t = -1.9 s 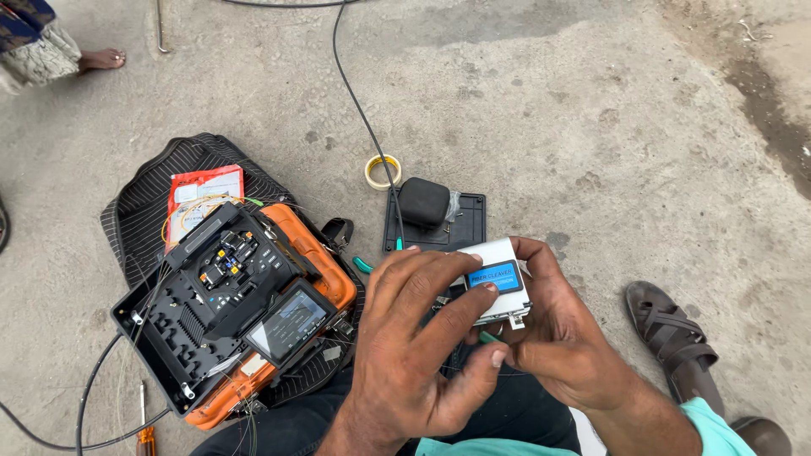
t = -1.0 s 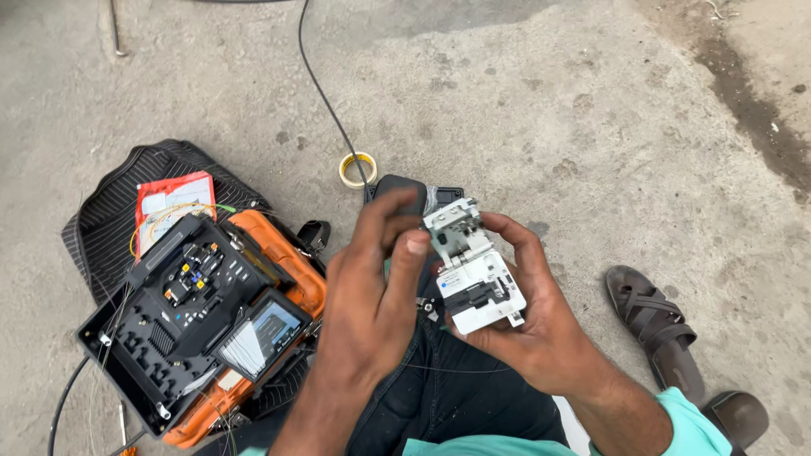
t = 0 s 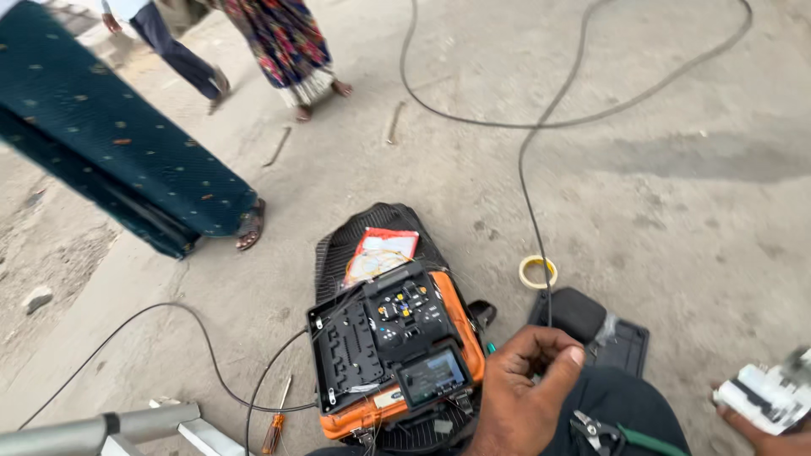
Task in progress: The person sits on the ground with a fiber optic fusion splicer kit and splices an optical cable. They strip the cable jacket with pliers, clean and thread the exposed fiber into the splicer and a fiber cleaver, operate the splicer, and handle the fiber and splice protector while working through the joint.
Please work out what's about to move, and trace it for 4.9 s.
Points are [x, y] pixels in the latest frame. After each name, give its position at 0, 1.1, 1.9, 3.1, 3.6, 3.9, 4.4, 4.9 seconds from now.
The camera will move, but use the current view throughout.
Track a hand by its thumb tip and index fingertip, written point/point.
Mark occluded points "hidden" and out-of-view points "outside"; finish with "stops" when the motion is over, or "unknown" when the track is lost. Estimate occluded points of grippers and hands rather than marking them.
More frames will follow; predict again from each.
white fiber cleaver: [770, 393] hidden [743, 420] stops
thin optical fiber strand: hidden [611, 351] [492, 325] [455, 303] stops
left hand: [576, 356]/[574, 354] [592, 356]/[592, 347] [482, 331]/[482, 318] [416, 293]/[417, 285] [418, 290]/[418, 284] [419, 293]/[418, 286] [409, 295]/[411, 284] [420, 369]/[421, 348]
right hand: [713, 383]/[738, 336] [621, 358]/[615, 327] [504, 347]/[499, 332] [465, 306]/[461, 301] [463, 307]/[459, 300] [462, 306]/[458, 300] [460, 307]/[455, 299] [465, 305]/[462, 300]

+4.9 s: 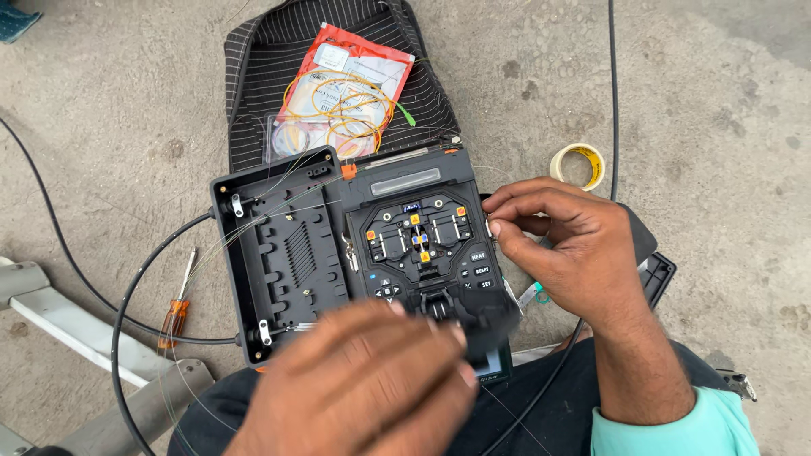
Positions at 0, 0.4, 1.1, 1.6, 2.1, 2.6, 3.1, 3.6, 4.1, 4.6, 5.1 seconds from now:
black hinged splicer wind cover: [463, 323] [421, 238] stops
left hand: [445, 378]/[464, 362] [408, 208]/[406, 186] outside outside outside outside [418, 214]/[393, 168] [444, 311]/[420, 260] [486, 428]/[489, 372] [468, 405]/[483, 352] [469, 404]/[484, 351]
right hand: [498, 227]/[497, 219] [498, 224]/[494, 215] [521, 198]/[527, 180] [516, 195]/[522, 176] [547, 203]/[559, 185] [562, 281]/[562, 242] [495, 201]/[497, 162] [495, 191]/[488, 164] stops

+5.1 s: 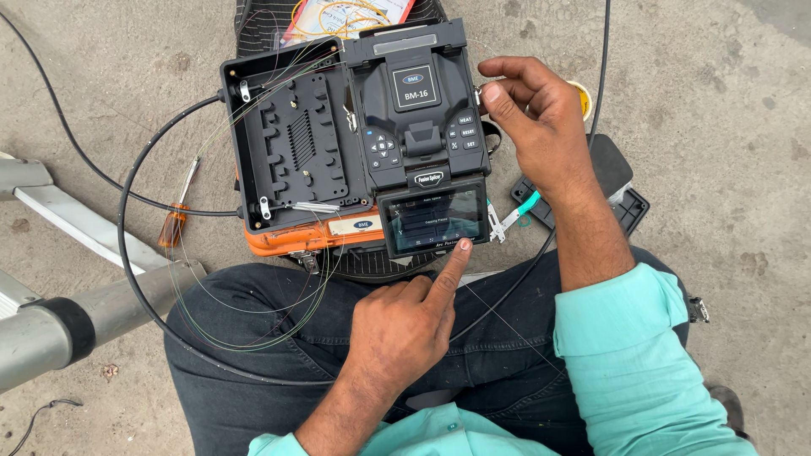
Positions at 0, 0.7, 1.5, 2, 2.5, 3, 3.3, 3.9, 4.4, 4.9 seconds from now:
left hand: [448, 296]/[465, 240] [378, 424]/[347, 415] [376, 414]/[352, 418] [379, 411]/[352, 419] [374, 411]/[350, 416] stops

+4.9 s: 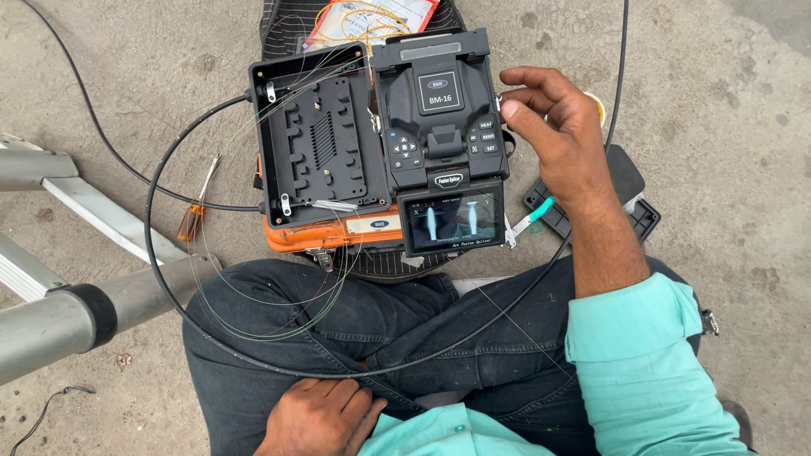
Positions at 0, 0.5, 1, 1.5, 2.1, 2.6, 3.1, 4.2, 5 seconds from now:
black hinged splicer wind cover: [438, 94] [438, 94] [438, 94] [436, 93] [438, 96] [446, 162] stops
thin optical fiber strand: hidden hidden hidden hidden hidden hidden [391, 122] [419, 45] [407, 165]
left hand: [378, 407]/[356, 407] [396, 398]/[395, 375] [442, 106]/[413, 57] [441, 109]/[415, 60] [446, 112]/[424, 54] [385, 151]/[376, 115] [389, 134]/[382, 124] [389, 51]/[389, 54] [399, 181]/[393, 186]
right hand: [511, 109]/[507, 77] [509, 109]/[502, 78] [504, 109]/[499, 78] [505, 110]/[501, 80] [506, 105]/[502, 79] [460, 120]/[463, 88] [420, 110]/[416, 91] [510, 88]/[495, 84] [680, 109]/[717, 57]

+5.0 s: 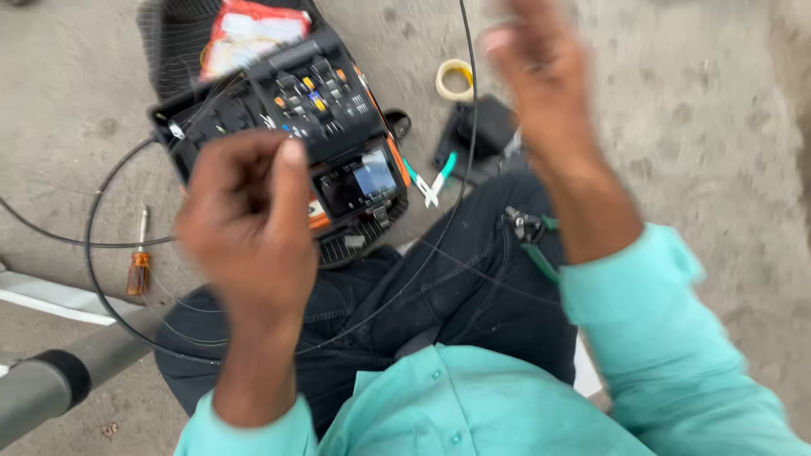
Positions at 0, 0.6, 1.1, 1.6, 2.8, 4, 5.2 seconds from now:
white fiber cleaver: [592, 222] [592, 222] [592, 222] [592, 222] [592, 222] [562, 228] [448, 251]
dark green-handled fiber stripper: [533, 236] [546, 269] [458, 301] [460, 297] [508, 278] [549, 256] [549, 256]
thin optical fiber strand: [294, 137] [423, 294] [427, 306] [425, 307] [446, 312] hidden [434, 293]
left hand: [292, 150]/[290, 157] [417, 307]/[414, 306] [420, 316]/[406, 316] [421, 317]/[407, 320] [432, 318]/[422, 325] [319, 296]/[316, 291] [423, 312]/[418, 298]
right hand: [487, 44]/[499, 2] [535, 298]/[522, 244] [432, 320]/[425, 317] [434, 317]/[433, 319] [461, 328]/[460, 293] [542, 235]/[583, 222] [467, 284]/[449, 218]

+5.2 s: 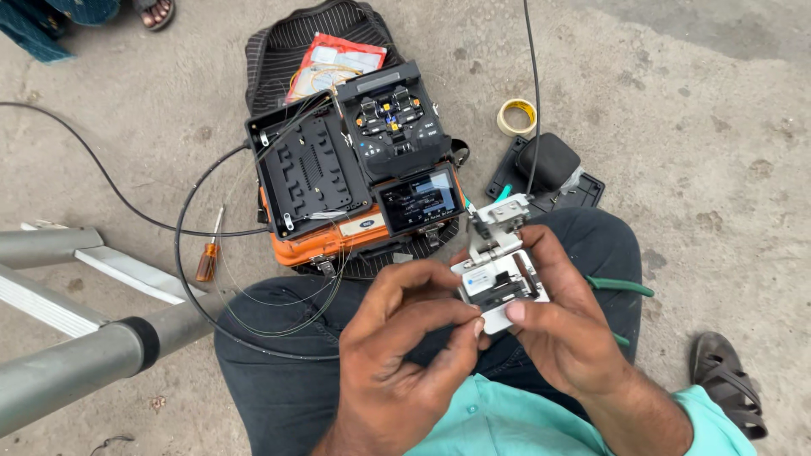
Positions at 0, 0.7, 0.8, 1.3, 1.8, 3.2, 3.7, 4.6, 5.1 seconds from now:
white fiber cleaver: [499, 272] [499, 290] [501, 291] [499, 291] [489, 292] [517, 298] [523, 287] [711, 236] [664, 254]
thin optical fiber strand: [484, 308] [483, 315] [485, 316] [480, 318] [477, 316] hidden [496, 316] [343, 160] [357, 146]
left hand: [471, 325]/[469, 310] [475, 335]/[471, 316] [477, 335]/[474, 317] [467, 337]/[443, 305] [457, 332]/[468, 302] [516, 339]/[498, 260] [487, 341]/[478, 295] [334, 169]/[332, 164] [353, 158]/[353, 150]
right hand: [516, 306]/[503, 241] [514, 343]/[504, 258] [512, 339]/[504, 258] [503, 314]/[501, 262] [500, 345]/[491, 262] [479, 355]/[496, 243] [539, 333]/[516, 250] [665, 237]/[707, 214] [640, 236]/[664, 226]

